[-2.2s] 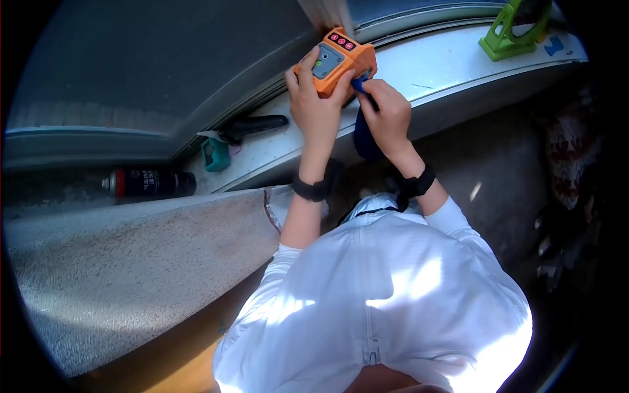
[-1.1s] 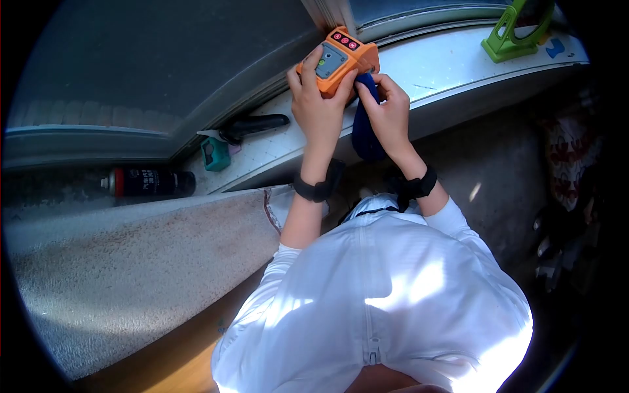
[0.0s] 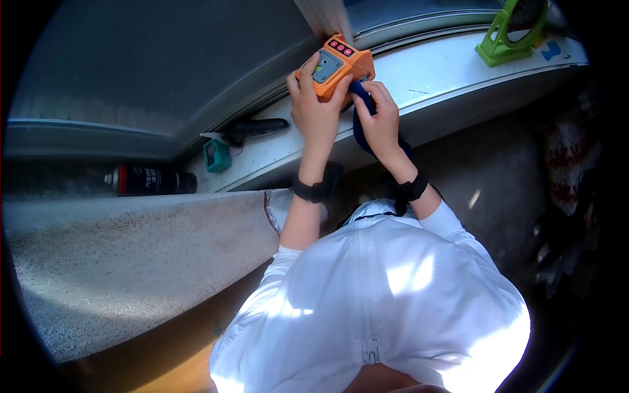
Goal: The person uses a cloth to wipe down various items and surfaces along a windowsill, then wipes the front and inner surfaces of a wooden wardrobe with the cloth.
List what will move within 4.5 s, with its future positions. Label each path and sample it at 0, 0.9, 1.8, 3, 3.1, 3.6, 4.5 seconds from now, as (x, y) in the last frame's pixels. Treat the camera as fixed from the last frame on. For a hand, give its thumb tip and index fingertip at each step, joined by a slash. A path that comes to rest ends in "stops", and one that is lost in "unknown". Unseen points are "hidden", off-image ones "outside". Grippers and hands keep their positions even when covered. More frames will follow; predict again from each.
blue cloth: (362, 110) (382, 119) (419, 134) (261, 195) (276, 185) (283, 194) (257, 210)
left hand: (351, 80)/(317, 56) (346, 81)/(318, 57) (402, 161)/(396, 133) (253, 213)/(250, 208) (265, 207)/(262, 199) (261, 202)/(248, 194) (236, 214)/(208, 227)
right hand: (357, 95)/(360, 87) (381, 71)/(381, 69) (435, 119)/(431, 103) (279, 179)/(263, 172) (300, 174)/(277, 166) (304, 177)/(285, 162) (265, 185)/(258, 179)

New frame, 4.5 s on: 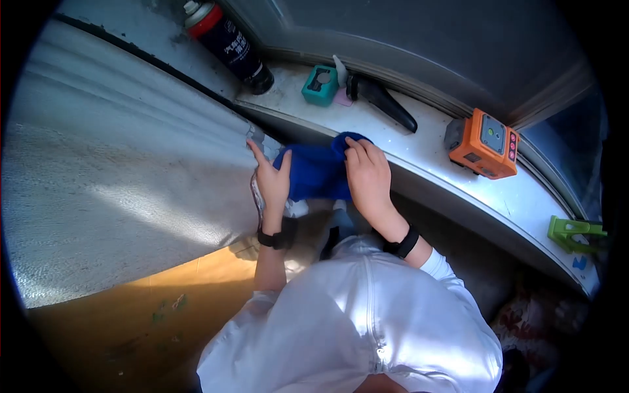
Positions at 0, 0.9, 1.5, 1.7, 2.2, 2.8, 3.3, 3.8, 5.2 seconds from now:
blue cloth: (317, 170) (244, 150) (257, 159) (276, 165) (280, 166) (276, 155) (265, 146) (255, 143) (276, 160)
left hand: (288, 152)/(247, 140) (231, 146)/(203, 130) (248, 161)/(243, 145) (258, 164)/(259, 158) (253, 151)/(255, 146) (253, 150)/(253, 148) (256, 153)/(255, 152) (252, 149)/(250, 150) (260, 145)/(262, 143)
right hand: (352, 159)/(351, 149) (263, 129)/(257, 112) (275, 157)/(273, 148) (300, 160)/(297, 147) (309, 158)/(314, 154) (303, 148)/(307, 144) (272, 136)/(271, 122) (256, 123)/(254, 108) (307, 166)/(313, 162)

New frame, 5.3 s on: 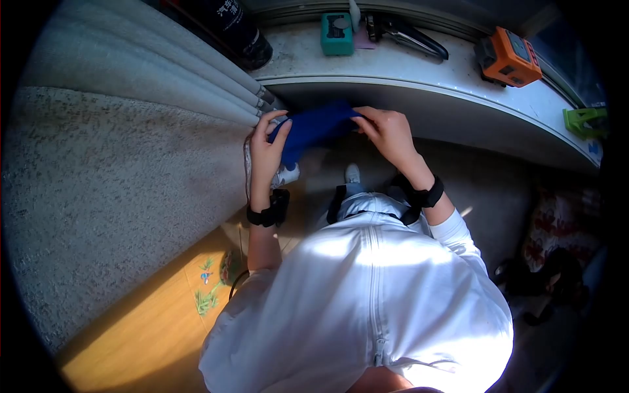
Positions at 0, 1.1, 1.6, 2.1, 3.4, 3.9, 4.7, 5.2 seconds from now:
blue cloth: (312, 127) (307, 114) (276, 122) (374, 111) (381, 92) (320, 92) (266, 113) (382, 73)
left hand: (290, 123)/(290, 117) (295, 125)/(293, 122) (276, 133)/(273, 129) (346, 116)/(342, 111) (353, 112)/(348, 106) (313, 117)/(310, 111) (274, 134)/(273, 129) (325, 114)/(331, 102)
right hand: (355, 119)/(355, 113) (335, 103)/(328, 82) (285, 105)/(273, 88) (411, 100)/(411, 86) (384, 104)/(408, 71) (334, 91)/(328, 62) (280, 116)/(258, 90) (409, 95)/(427, 49)

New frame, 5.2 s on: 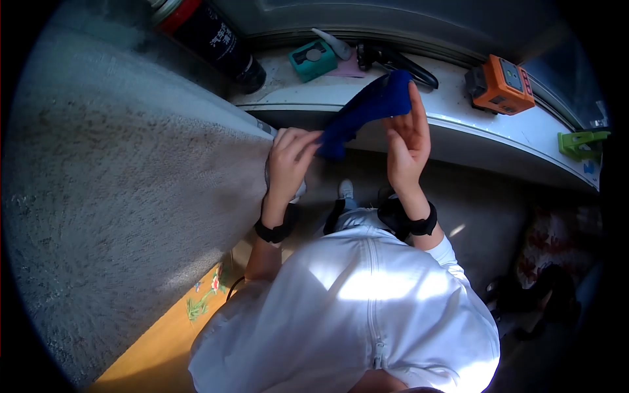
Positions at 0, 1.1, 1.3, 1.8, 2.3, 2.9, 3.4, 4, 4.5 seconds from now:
blue cloth: (368, 106) (439, 118) (437, 115) (467, 128) (501, 137) (445, 97) (438, 127) (407, 116) (406, 120)
black hair clipper: (397, 62) (397, 62) (397, 62) (411, 66) (436, 73) (451, 69) (444, 69) stops
left hand: (313, 143)/(319, 132) (371, 103)/(370, 79) (398, 80)/(408, 55) (415, 74)/(417, 52) (445, 86)/(447, 65) (443, 69)/(441, 50) (348, 89)/(345, 77) (316, 69)/(291, 37) (320, 72)/(294, 47)
right hand: (391, 130)/(412, 85) (436, 118)/(445, 99) (442, 123)/(445, 103) (468, 133)/(473, 113) (498, 138)/(507, 124) (454, 108)/(456, 85) (450, 133)/(445, 105) (414, 127)/(412, 102) (412, 127)/(411, 102)

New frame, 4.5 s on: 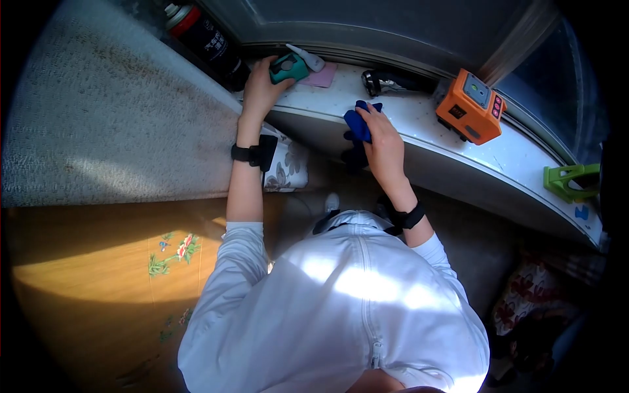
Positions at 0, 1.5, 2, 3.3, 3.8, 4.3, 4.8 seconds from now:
blue cloth: (357, 128) (374, 123) (382, 120) (393, 127) (398, 129) (405, 128) (410, 127)
silver coin: (286, 65) (365, 108) hidden hidden hidden hidden hidden
left hand: (292, 80)/(275, 57) (360, 106)/(362, 101) (379, 118)/(371, 102) (385, 127)/(375, 101) (383, 124)/(375, 98) (387, 120)/(384, 109) (400, 122)/(400, 118)
right hand: (365, 136)/(361, 111) (380, 114)/(379, 99) (379, 114)/(381, 98) (391, 120)/(395, 92) (397, 119)/(402, 93) (402, 118)/(411, 96) (408, 119)/(420, 92)

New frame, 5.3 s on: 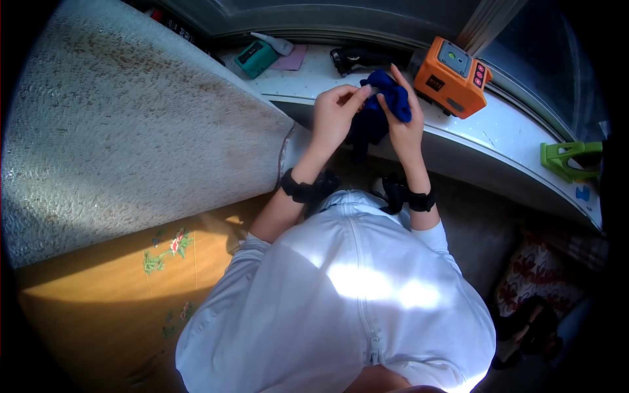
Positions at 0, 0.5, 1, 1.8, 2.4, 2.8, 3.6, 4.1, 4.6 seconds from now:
blue cloth: (381, 106) (404, 113) (409, 116) (381, 104) (374, 114) (361, 92) (311, 72) (319, 85) (308, 104)
teal battery pack: (255, 58) (255, 58) (255, 58) (255, 58) (246, 59) (309, 86) (306, 89) (306, 89) (314, 79)
silver coin: (371, 90) (383, 89) (393, 93) stops
left hand: (367, 91)/(368, 95) (379, 86)/(377, 82) (383, 91)/(384, 83) (315, 79)/(299, 63) (257, 66)/(230, 58) (311, 103)/(289, 79) (310, 100)/(291, 79) (314, 104)/(297, 73) (305, 108)/(309, 68)
right hand: (378, 97)/(391, 67) (405, 105)/(418, 85) (403, 111)/(414, 91) (381, 99)/(389, 76) (371, 111)/(372, 94) (360, 80)/(375, 66) (321, 76)/(312, 62) (325, 87)/(324, 70) (319, 113)/(314, 96)

